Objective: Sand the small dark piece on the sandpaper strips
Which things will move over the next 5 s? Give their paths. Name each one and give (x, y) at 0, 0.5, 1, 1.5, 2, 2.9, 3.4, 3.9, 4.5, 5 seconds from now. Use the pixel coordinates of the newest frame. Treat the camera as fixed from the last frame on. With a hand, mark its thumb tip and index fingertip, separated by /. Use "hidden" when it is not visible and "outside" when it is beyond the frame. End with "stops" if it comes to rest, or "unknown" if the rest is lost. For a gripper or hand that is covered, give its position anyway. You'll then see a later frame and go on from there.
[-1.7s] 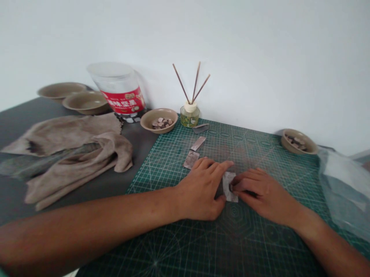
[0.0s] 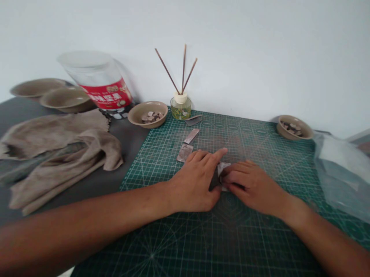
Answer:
small dark piece: (221, 179) (222, 164) (227, 176) (219, 178) (226, 164) (219, 179) (225, 167) (222, 182) (230, 180) (219, 174)

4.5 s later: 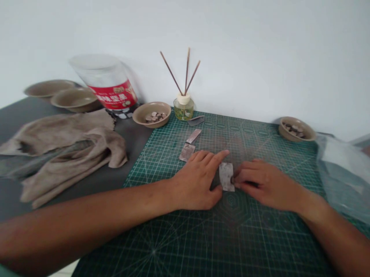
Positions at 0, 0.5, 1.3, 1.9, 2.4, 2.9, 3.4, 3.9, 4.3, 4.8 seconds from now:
small dark piece: (232, 180) (222, 174) (229, 165) (223, 176) (227, 164) (230, 184) (223, 171) (229, 166) (233, 171) (225, 185)
right hand: (233, 182)/(231, 186) (232, 178)/(229, 180) (234, 176)/(233, 178) (232, 178)/(230, 182) (232, 174)/(230, 177) (232, 181)/(231, 185) (232, 174)/(230, 178) (232, 174)/(231, 178) (234, 176)/(233, 181) (231, 181)/(230, 185)

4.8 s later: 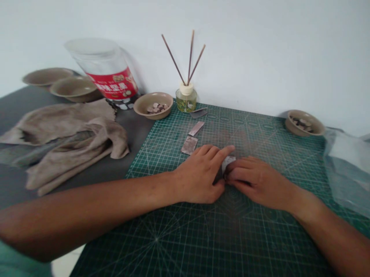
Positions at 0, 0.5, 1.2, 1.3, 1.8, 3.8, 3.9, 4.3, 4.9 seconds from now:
small dark piece: (225, 178) (228, 155) (227, 160) (233, 163) (228, 171) stops
left hand: (221, 181)/(232, 149) (221, 179)/(231, 148) (221, 179)/(231, 148) (221, 179)/(232, 148) (228, 169)/(231, 148) (174, 105)/(162, 117) (174, 106)/(162, 118) (199, 120)/(193, 123) (223, 186)/(236, 150)
right hand: (232, 175)/(230, 178) (234, 166)/(231, 168) (232, 167)/(232, 169) (233, 169)/(234, 172) (234, 160)/(233, 158) unknown

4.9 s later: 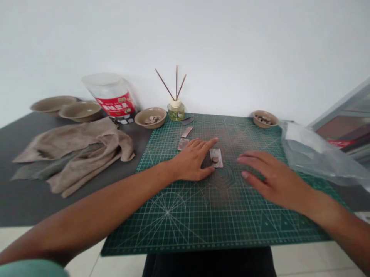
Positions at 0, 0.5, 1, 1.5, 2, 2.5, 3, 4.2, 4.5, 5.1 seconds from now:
small dark piece: (215, 160) (212, 159) (215, 155) (214, 162) (213, 157) (216, 158) (211, 158) (217, 155) (216, 151) (213, 158)
left hand: (213, 169)/(218, 141) (212, 167)/(214, 153) (212, 166)/(214, 152) (212, 167)/(213, 153) (211, 167)/(210, 154) stops
right hand: (248, 174)/(238, 161) (216, 162)/(212, 163) (218, 157)/(217, 159) (216, 162)/(215, 164) (217, 159)/(215, 161) (219, 159)/(218, 162) (217, 158)/(215, 159) (218, 159)/(217, 161) (219, 156)/(218, 158) (219, 160)/(216, 161)

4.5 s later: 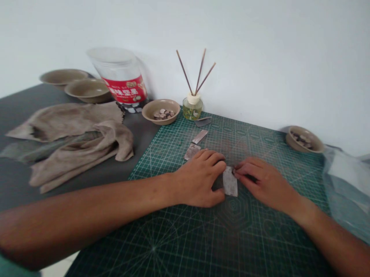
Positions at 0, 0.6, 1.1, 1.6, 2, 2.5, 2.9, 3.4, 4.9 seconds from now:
small dark piece: (234, 171) (228, 181) (233, 179) (228, 184) (231, 173) (235, 180) (232, 191) (229, 175) (234, 169)
right hand: (237, 180)/(235, 182) (235, 186)/(232, 187) (236, 185)/(233, 187) (236, 186)/(232, 187) (239, 182)/(235, 181) (238, 184)/(234, 186) (236, 191)/(232, 193) (236, 181)/(234, 182) (237, 181)/(234, 183)

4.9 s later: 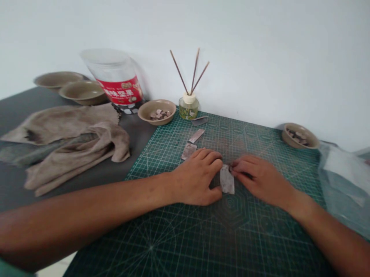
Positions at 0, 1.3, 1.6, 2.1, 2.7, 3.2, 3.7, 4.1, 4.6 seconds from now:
small dark piece: (231, 167) (245, 157) (246, 156) (244, 155) (243, 157) (244, 158) (238, 166) (240, 165) (237, 168)
pale rectangular sandpaper piece: (227, 179) (229, 178) (233, 168) (226, 135) (225, 131) stops
narrow folded sandpaper strip: (196, 136) (196, 136) (196, 136) (198, 136) (200, 135) (227, 170) (228, 176) (228, 173) (227, 176)
left hand: (221, 189)/(222, 173) (222, 181)/(227, 164) (223, 163)/(232, 156) (217, 142)/(219, 120) (197, 140)/(192, 138) (217, 177)/(215, 178) (228, 185)/(219, 180) (222, 175)/(217, 179) (222, 174)/(221, 168)
right hand: (234, 179)/(231, 181) (246, 159)/(245, 161) (247, 158)/(246, 159) (246, 158)/(245, 160) (245, 160)/(243, 162) (246, 161)/(244, 163) (241, 169)/(239, 172) (242, 171)/(240, 174) (240, 174)/(239, 176)

